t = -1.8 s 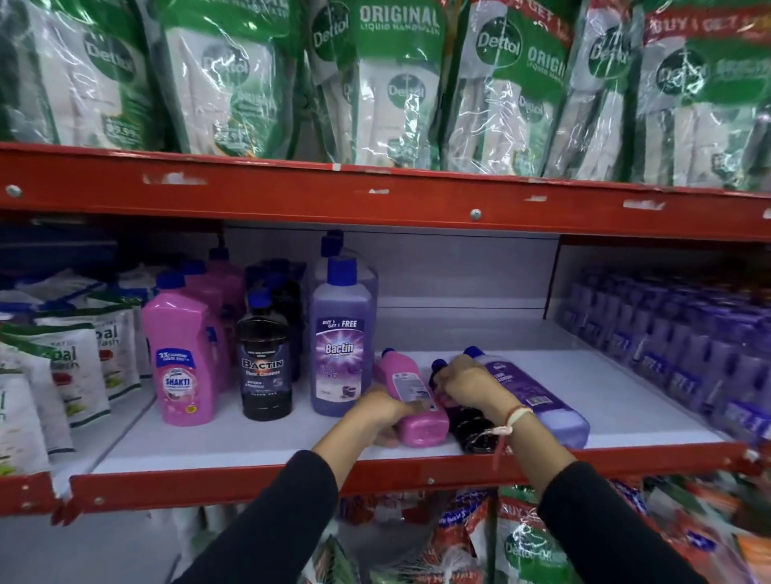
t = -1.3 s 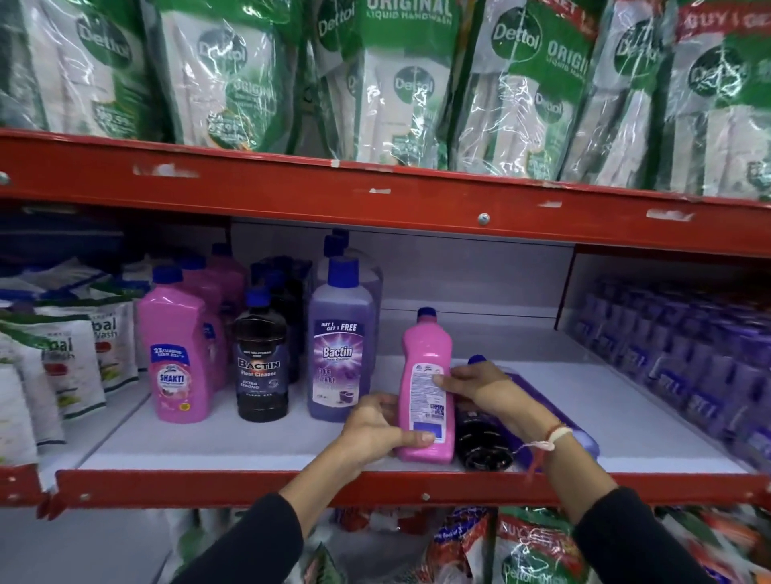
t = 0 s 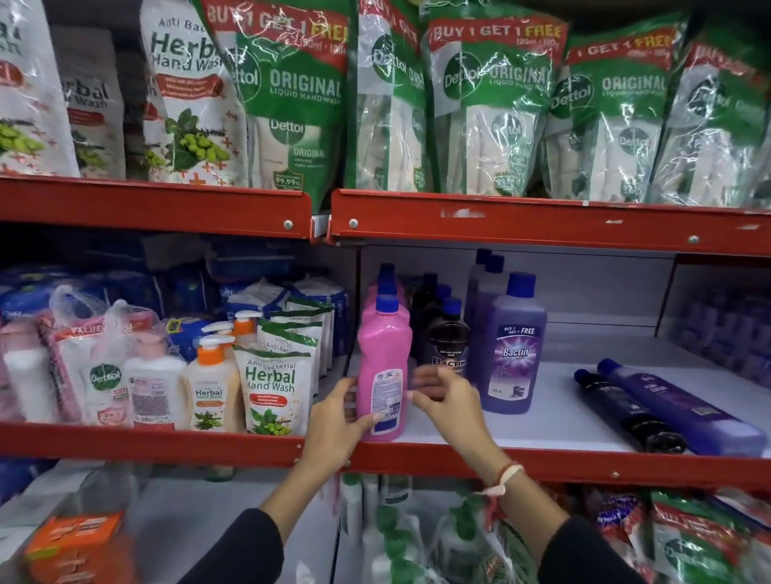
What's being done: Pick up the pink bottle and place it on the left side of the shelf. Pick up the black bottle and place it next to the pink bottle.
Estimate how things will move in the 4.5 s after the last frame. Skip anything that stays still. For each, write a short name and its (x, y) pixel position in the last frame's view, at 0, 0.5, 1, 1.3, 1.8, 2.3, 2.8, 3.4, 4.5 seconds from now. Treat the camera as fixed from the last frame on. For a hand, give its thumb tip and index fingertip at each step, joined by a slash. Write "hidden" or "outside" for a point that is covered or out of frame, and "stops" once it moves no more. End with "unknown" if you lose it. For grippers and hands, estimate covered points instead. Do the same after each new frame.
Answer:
black Bactin bottle: (629, 412) (629, 412) (629, 412) (629, 412) (629, 412) (599, 378) (464, 377) (452, 378) (455, 373)
left hand: (385, 413)/(364, 381) (388, 409)/(356, 368) (396, 394)/(378, 382) (510, 405)/(506, 403) (641, 415)/(611, 423) (597, 421)/(573, 382) (472, 431)/(448, 381) (447, 418)/(432, 384) (481, 404)/(468, 355)
right hand: (406, 394)/(412, 376) (386, 413)/(390, 382) (418, 406)/(417, 389) (536, 391)/(528, 389) (647, 411)/(653, 417) (610, 415)/(609, 392) (482, 410)/(483, 385) (472, 425)/(474, 374) (483, 413)/(476, 383)

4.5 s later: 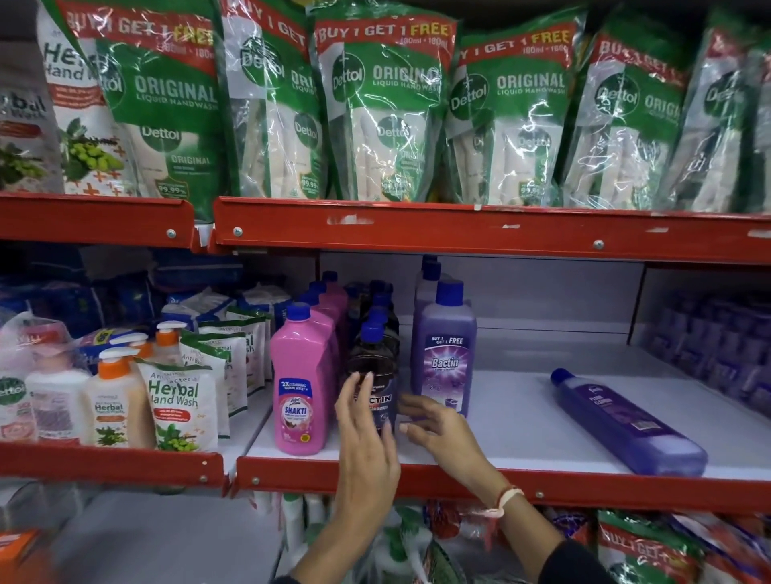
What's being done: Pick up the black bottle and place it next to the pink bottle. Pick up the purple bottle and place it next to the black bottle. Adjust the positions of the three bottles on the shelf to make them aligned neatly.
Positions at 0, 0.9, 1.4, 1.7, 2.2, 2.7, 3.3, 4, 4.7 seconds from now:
purple Bactin bottle: (629, 424) (622, 425) (591, 402) (526, 379) (458, 382) (460, 380) (456, 383) stops
left hand: (387, 420)/(370, 368) (612, 422)/(594, 427) (606, 432)/(577, 407) (529, 431)/(496, 369) (460, 438)/(426, 359) (436, 397)/(434, 386) (473, 431)/(419, 374) (353, 416)/(356, 397) (250, 413)/(264, 382)
right hand: (400, 428)/(399, 396) (620, 402)/(640, 426) (602, 410)/(611, 403) (546, 406)/(553, 383) (470, 415)/(485, 386) (442, 451)/(461, 391) (462, 448)/(456, 402) (418, 433)/(424, 404) (289, 472)/(316, 380)

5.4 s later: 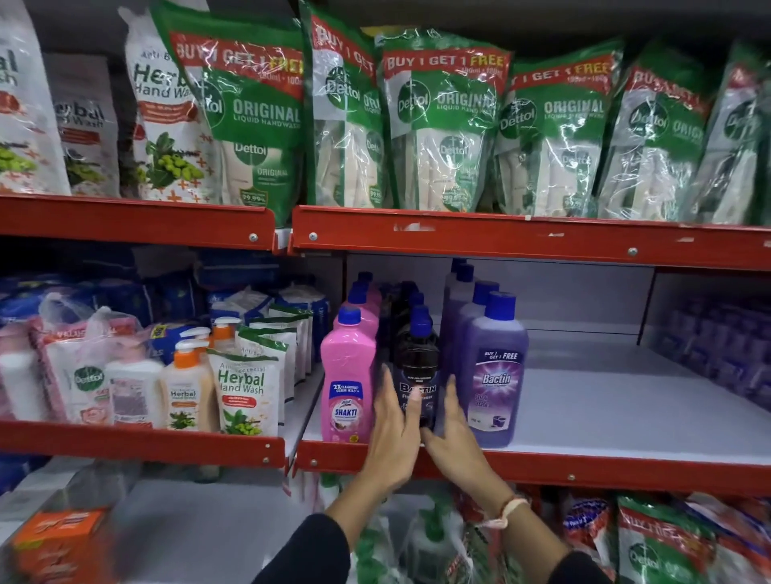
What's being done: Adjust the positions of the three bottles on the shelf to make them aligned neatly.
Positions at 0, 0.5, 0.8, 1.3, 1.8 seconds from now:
left hand: (420, 391)/(390, 360) (416, 407)/(393, 370) (432, 423)/(404, 378) (501, 398)/(462, 366) (504, 426)/(472, 384)
right hand: (418, 430)/(445, 373) (434, 447)/(448, 376) (449, 439)/(453, 383) (487, 419)/(524, 369) (507, 446)/(532, 383)

